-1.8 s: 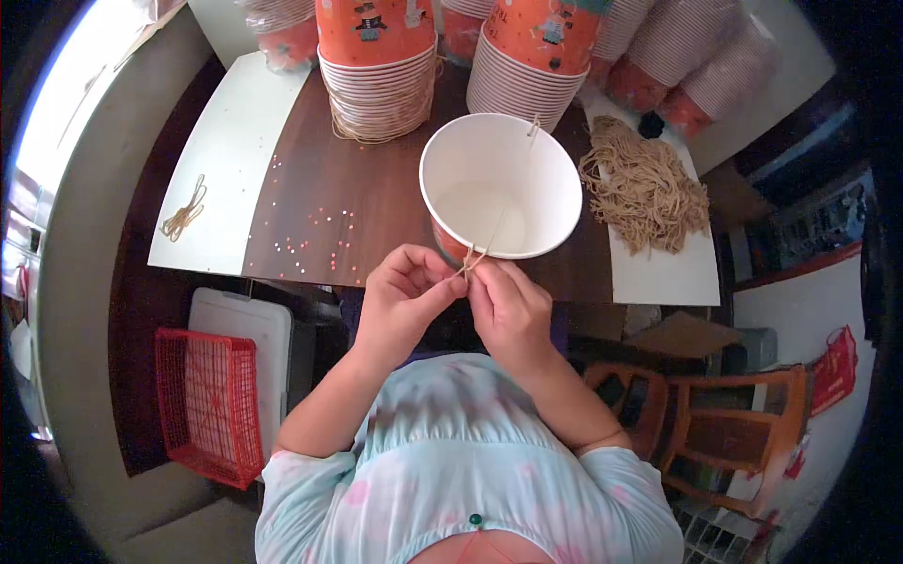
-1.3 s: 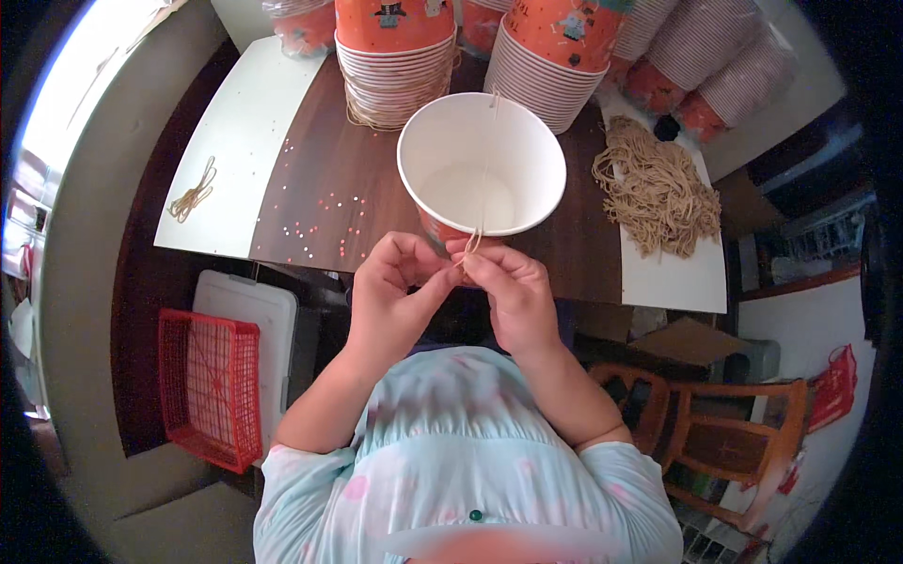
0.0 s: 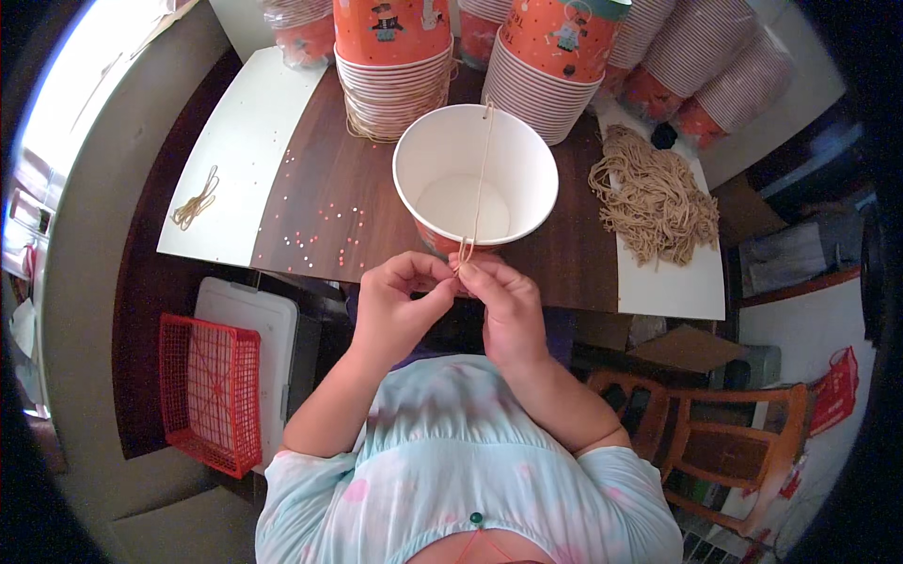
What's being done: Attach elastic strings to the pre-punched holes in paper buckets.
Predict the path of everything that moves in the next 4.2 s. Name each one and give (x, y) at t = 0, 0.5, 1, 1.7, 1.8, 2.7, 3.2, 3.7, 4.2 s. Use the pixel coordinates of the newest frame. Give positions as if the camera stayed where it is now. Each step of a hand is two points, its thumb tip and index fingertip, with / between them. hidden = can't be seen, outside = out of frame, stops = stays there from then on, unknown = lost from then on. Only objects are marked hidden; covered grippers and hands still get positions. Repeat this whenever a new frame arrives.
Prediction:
tan elastic string: (471, 240) (470, 240) (462, 240) (491, 238) (493, 234) (480, 247) (473, 219) (459, 194) (471, 227)
left hand: (450, 282)/(448, 276) (452, 280)/(446, 272) (448, 281)/(447, 279) (452, 264)/(463, 249) (452, 266)/(463, 250) (449, 274)/(456, 262) (461, 273)/(463, 261) (474, 282)/(475, 274) (484, 295)/(482, 290)
right hand: (467, 268)/(453, 262) (468, 269)/(456, 264) (473, 251)/(449, 250) (487, 261)/(491, 264) (528, 237)/(539, 242) (479, 222)/(501, 217) (453, 191)/(458, 199) (457, 208)/(465, 210) (500, 213)/(503, 206)

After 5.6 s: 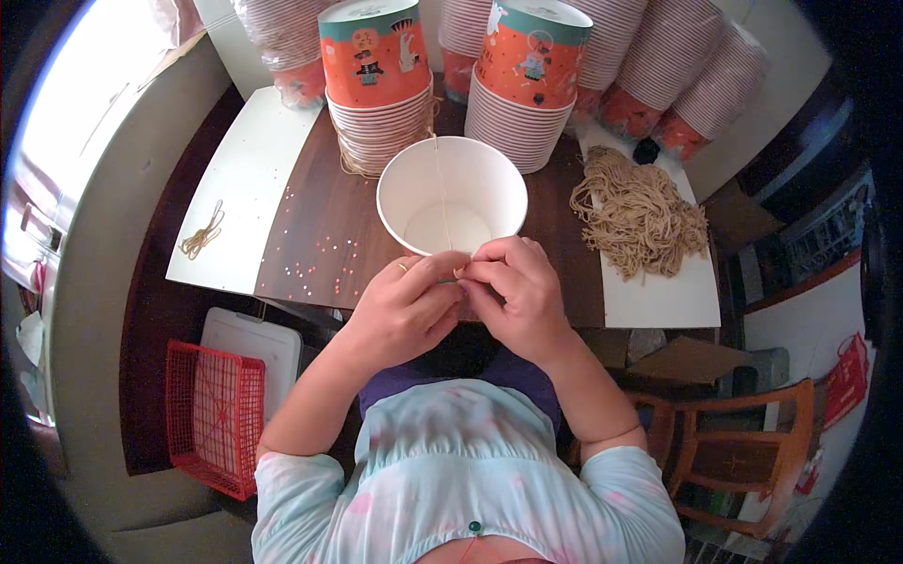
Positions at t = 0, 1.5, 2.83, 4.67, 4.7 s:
tan elastic string: (444, 233) (442, 241) (427, 241) stops
left hand: (452, 303)/(456, 293) (452, 306)/(458, 294) (444, 293)/(453, 278) stops

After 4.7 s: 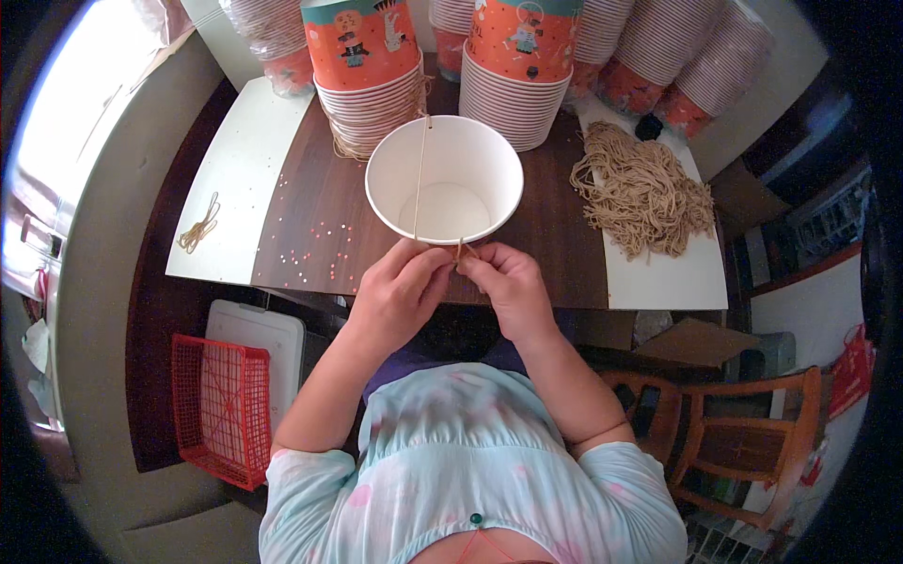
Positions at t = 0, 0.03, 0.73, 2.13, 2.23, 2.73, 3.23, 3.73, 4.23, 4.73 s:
tan elastic string: (416, 221) (416, 221) (417, 221) (415, 218) (415, 217) (414, 215) (415, 214) (417, 209) (415, 208) (419, 201)
left hand: (445, 270)/(449, 253) (445, 270)/(449, 253) (447, 271)/(452, 253) (438, 269)/(448, 253) (435, 267)/(446, 251) (435, 277)/(444, 256) (440, 280)/(446, 258) (435, 279)/(435, 270) (424, 283)/(421, 290) (411, 268)/(414, 275)
right hand: (464, 257)/(459, 262) (463, 257)/(458, 262) (462, 258)/(456, 265) (467, 254)/(463, 262) (466, 253)/(465, 261) (468, 248)/(466, 254) (455, 265)/(452, 250) (456, 267)/(456, 255) (460, 250)/(462, 247) (453, 248)/(456, 239)

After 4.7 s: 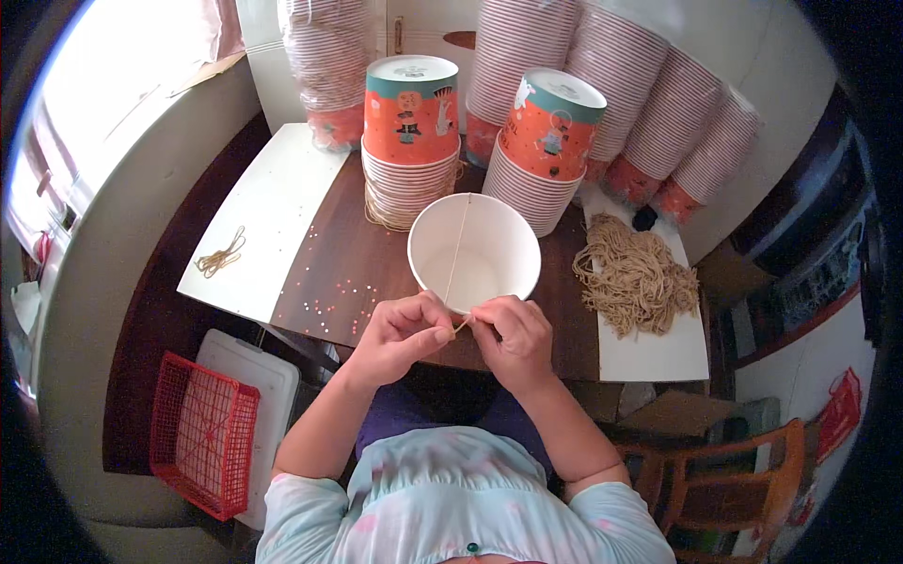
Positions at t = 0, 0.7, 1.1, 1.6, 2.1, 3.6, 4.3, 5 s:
orange paper bucket: (474, 254) (454, 252) (386, 161) (396, 45) (410, 107) stops
tan elastic string: (453, 275) (428, 335) hidden hidden hidden hidden hidden hidden
orange paper bucket: (553, 124) (553, 124) (553, 124) (553, 124) (553, 124) (621, 12) (535, 277) (512, 355)
left hand: (444, 331)/(444, 337) (349, 303)/(351, 267) (371, 249)/(299, 163) (382, 94)/(328, 39) (398, 140)/(354, 100) (552, 181)/(508, 126) (479, 257)/(483, 228) (465, 296)/(483, 283)
right hand: (474, 318)/(479, 311) (514, 216)/(512, 198) (484, 190)/(486, 129) (414, 73)/(449, 29) (483, 129)/(495, 115) (664, 10)/(690, 14) (580, 318)/(560, 303) (572, 312)/(554, 296)

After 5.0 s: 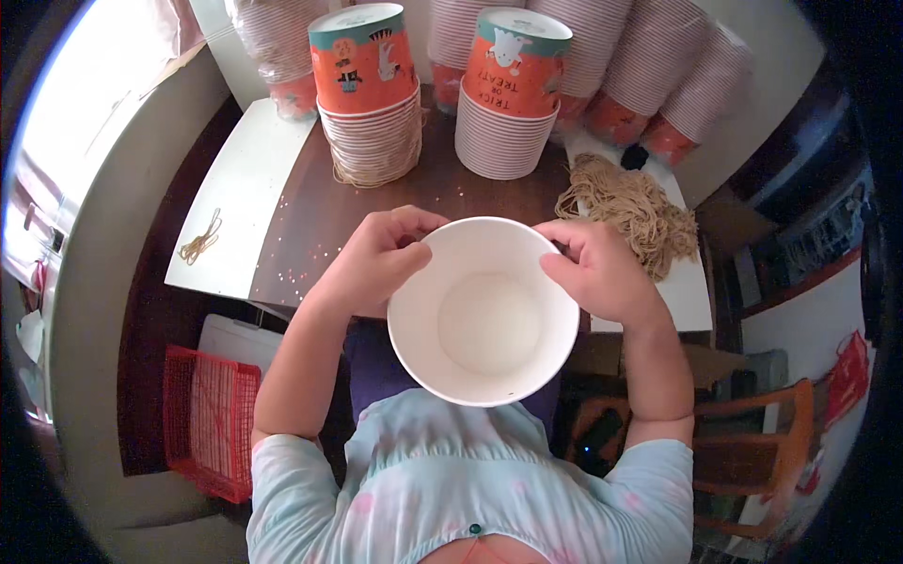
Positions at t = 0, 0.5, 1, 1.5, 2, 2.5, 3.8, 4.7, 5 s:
orange paper bucket: (483, 310) (474, 309) (470, 301) (465, 284) (470, 265) (475, 241) (485, 248) stops
tan elastic string: hidden hidden hidden hidden hidden hidden hidden (650, 101) (632, 112)
left hand: (425, 250)/(446, 234) (444, 234)/(438, 235) (433, 246)/(431, 232) (434, 225)/(421, 222) (443, 207)/(417, 210) (408, 215)/(409, 189) (369, 243)/(367, 227) (491, 148)/(485, 143) (554, 122)/(546, 101)
right hand: (544, 259)/(524, 243) (532, 250)/(514, 244) (527, 246)/(508, 235) (518, 233)/(499, 224) (516, 217)/(499, 208) (512, 178)/(500, 166) (585, 191)/(586, 193) (662, 76)/(663, 84) (658, 75)/(662, 83)

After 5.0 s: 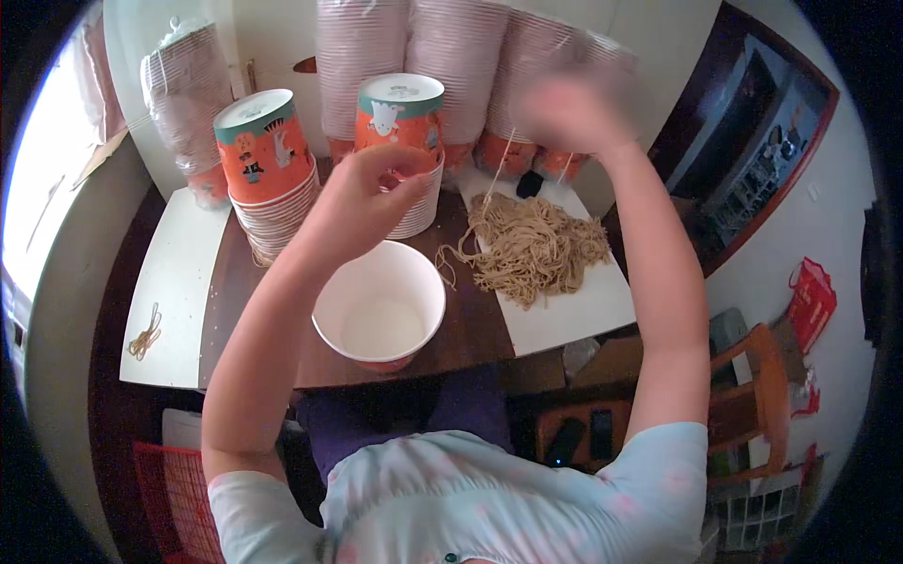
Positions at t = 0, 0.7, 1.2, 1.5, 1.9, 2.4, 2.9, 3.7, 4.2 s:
tan elastic string: (508, 148) (527, 135) (522, 161) (495, 237) (445, 377) (420, 379) (431, 388) (438, 407) (435, 347)
left hand: (426, 181)/(419, 163) (537, 170)/(533, 158) (518, 194)/(520, 185) (444, 291)/(449, 305) (431, 393)/(436, 409) (414, 382)/(429, 398) (415, 382)/(432, 401) (433, 418)/(429, 412) (292, 266)/(293, 254)
right hand: (527, 107)/(532, 114) (529, 128)/(533, 135) (535, 153)/(535, 161) (550, 189)/(551, 196) (462, 421)/(434, 324) (430, 387)/(423, 374) (441, 385)/(438, 377) (455, 403)/(450, 400) (354, 292)/(361, 292)

